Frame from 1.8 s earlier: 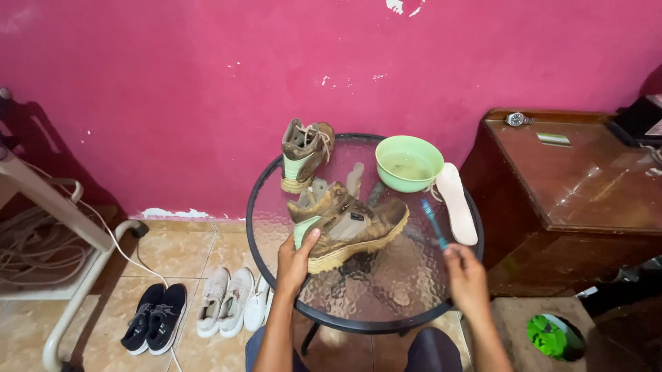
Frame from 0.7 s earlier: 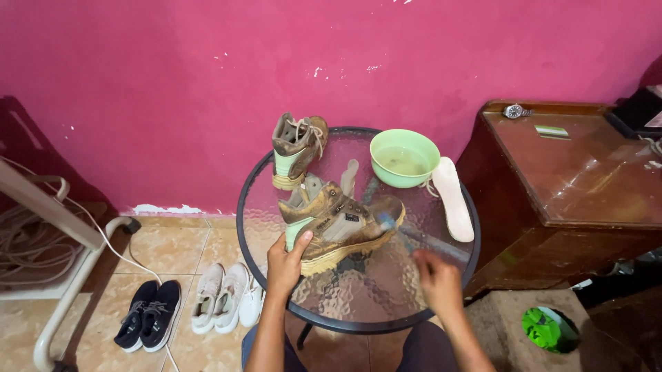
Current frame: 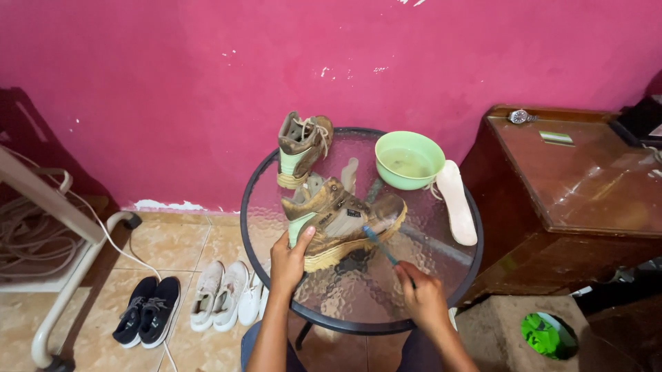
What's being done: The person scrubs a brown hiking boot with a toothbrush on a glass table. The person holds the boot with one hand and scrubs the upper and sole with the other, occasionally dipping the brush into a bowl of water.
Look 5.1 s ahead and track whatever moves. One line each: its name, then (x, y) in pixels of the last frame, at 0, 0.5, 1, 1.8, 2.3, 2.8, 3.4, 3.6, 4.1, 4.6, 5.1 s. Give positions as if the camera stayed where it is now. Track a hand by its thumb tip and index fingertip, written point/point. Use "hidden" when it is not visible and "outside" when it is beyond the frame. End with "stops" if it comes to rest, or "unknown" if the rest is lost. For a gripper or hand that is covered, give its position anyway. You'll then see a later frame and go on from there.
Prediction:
blue toothbrush: (382, 247) (367, 249) (372, 250) (373, 252) (385, 248) (401, 235) (385, 248) (397, 242) (413, 235) (418, 223) (416, 218)
right hand: (399, 271)/(396, 266) (385, 273)/(382, 266) (387, 274)/(386, 269) (393, 273)/(390, 273) (406, 273)/(399, 264) (416, 265)/(412, 261) (404, 271)/(401, 264) (414, 267)/(410, 261) (426, 261)/(422, 262) (428, 250)/(423, 251) (426, 239)/(420, 246)

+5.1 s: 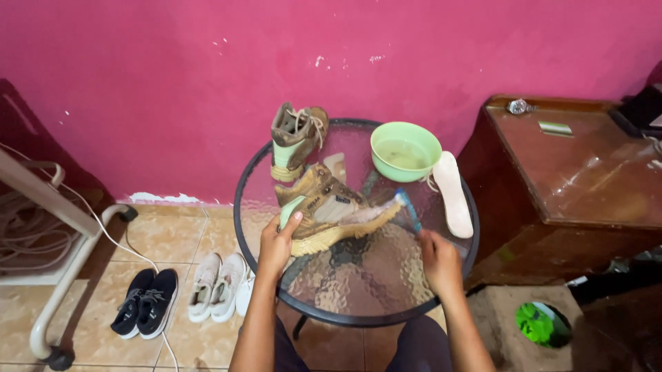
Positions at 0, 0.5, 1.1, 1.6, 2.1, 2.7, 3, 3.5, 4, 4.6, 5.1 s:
blue toothbrush: (412, 212) (403, 217) (408, 217) (394, 223) (401, 220) (381, 234) (384, 232) (384, 232) (393, 227) (376, 239) (386, 232)
right hand: (421, 232)/(416, 239) (422, 238)/(413, 243) (423, 240)/(417, 236) (410, 247)/(405, 248) (414, 245)/(409, 251) (398, 256)/(394, 254) (403, 255)/(399, 251) (406, 256)/(397, 252) (407, 254)/(404, 249) (395, 261)/(391, 257) (402, 256)/(398, 250)

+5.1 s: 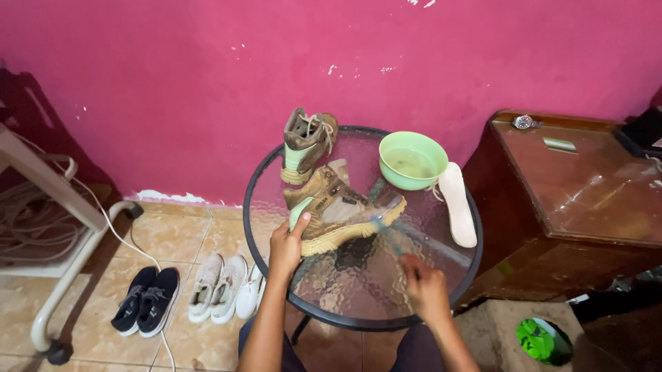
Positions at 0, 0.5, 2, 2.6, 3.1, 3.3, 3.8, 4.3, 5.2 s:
blue toothbrush: (390, 239) (417, 220) (362, 243) (370, 238) (355, 245) (367, 236) (368, 236) (348, 254) (385, 226)
right hand: (405, 262)/(401, 257) (426, 242)/(421, 245) (381, 268)/(378, 262) (385, 263)/(383, 258) (368, 268)/(369, 266) (380, 258)/(379, 259) (380, 261)/(383, 260) (367, 279)/(367, 273) (395, 250)/(401, 254)

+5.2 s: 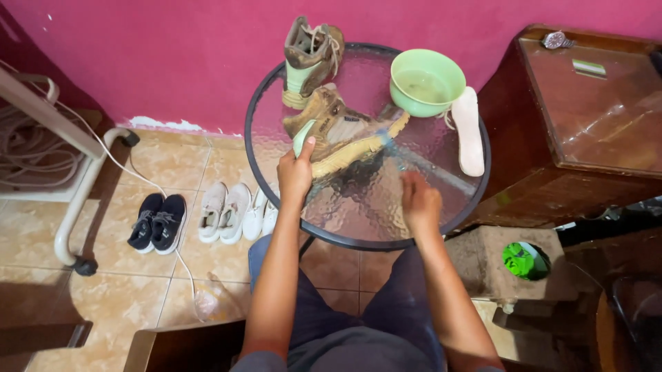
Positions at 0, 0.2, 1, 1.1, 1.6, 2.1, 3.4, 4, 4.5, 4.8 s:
brown hiking boot with green heel: (337, 132) (338, 132) (341, 136) (342, 138) (342, 141) (345, 137) (342, 138) (346, 142) stops
blue toothbrush: (394, 153) (369, 171) (419, 137) (405, 145) (416, 141) (377, 169) (349, 182) (409, 136) (389, 180) (358, 187)
left hand: (314, 140)/(310, 151) (314, 140)/(310, 151) (319, 145)/(313, 151) (318, 145)/(311, 151) (318, 150)/(312, 152) (321, 146)/(313, 151) (315, 146)/(308, 149) (325, 150)/(309, 148) stops
right hand: (402, 178)/(408, 182) (387, 195)/(389, 195) (430, 158)/(426, 160) (418, 166)/(415, 169) (426, 162)/(421, 166) (385, 187)/(391, 194) (366, 202)/(366, 200) (369, 162)/(398, 143) (392, 198)/(396, 189) (380, 203)/(375, 202)

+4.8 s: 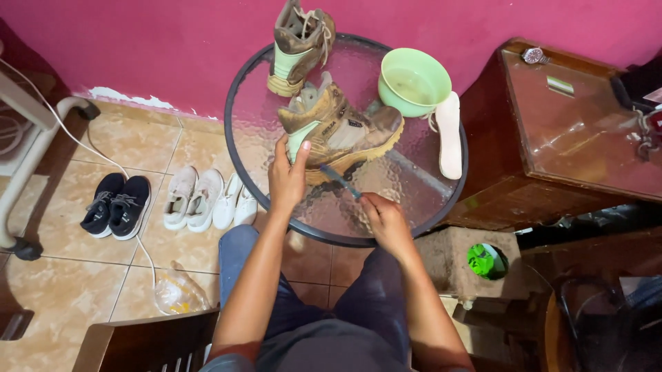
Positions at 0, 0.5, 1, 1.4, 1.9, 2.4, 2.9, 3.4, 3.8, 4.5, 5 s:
blue toothbrush: (341, 182) (348, 172) (362, 165) (351, 158) (347, 177) (341, 179) (338, 179) (427, 97) (434, 78) (438, 121) (373, 162)
left hand: (307, 140)/(289, 134) (305, 143)/(293, 133) (313, 144)/(297, 138) (312, 140)/(296, 139) (304, 140)/(297, 145) (303, 140)/(297, 145) (302, 140)/(298, 149) (307, 141)/(299, 145) (311, 142)/(299, 142) (306, 142)/(294, 140) (305, 139)/(294, 137)
right hand: (362, 199)/(357, 198) (366, 201)/(361, 198) (377, 198)/(371, 193) (367, 181)/(361, 184) (366, 201)/(363, 202) (362, 201)/(359, 200) (359, 204)/(356, 200) (442, 116)/(444, 121) (450, 83)/(453, 81) (455, 136)/(457, 137) (382, 187)/(382, 186)

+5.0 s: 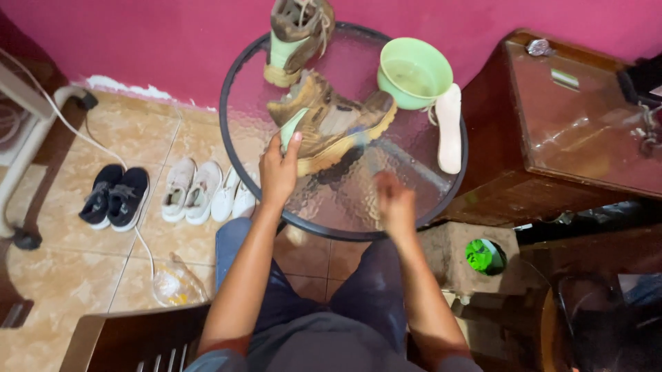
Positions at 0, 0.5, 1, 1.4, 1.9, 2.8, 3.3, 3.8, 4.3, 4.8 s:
blue toothbrush: (369, 155) (395, 134) (389, 142) (397, 136) (409, 134) (384, 144) (391, 141) (404, 127) (406, 132) (387, 144)
left hand: (299, 131)/(289, 129) (301, 131)/(289, 130) (292, 118)/(280, 106) (303, 117)/(285, 105) (298, 120)/(289, 105) (296, 120)/(289, 106) (296, 120)/(288, 106) (296, 122)/(287, 106) (297, 125)/(288, 109) (297, 127)/(287, 110)
right hand: (378, 180)/(379, 179) (401, 162)/(397, 161) (399, 165)/(397, 162) (402, 164)/(400, 163) (413, 159)/(412, 157) (395, 168)/(394, 164) (400, 166)/(395, 168) (412, 153)/(410, 155) (417, 154)/(418, 154) (400, 166)/(399, 164)

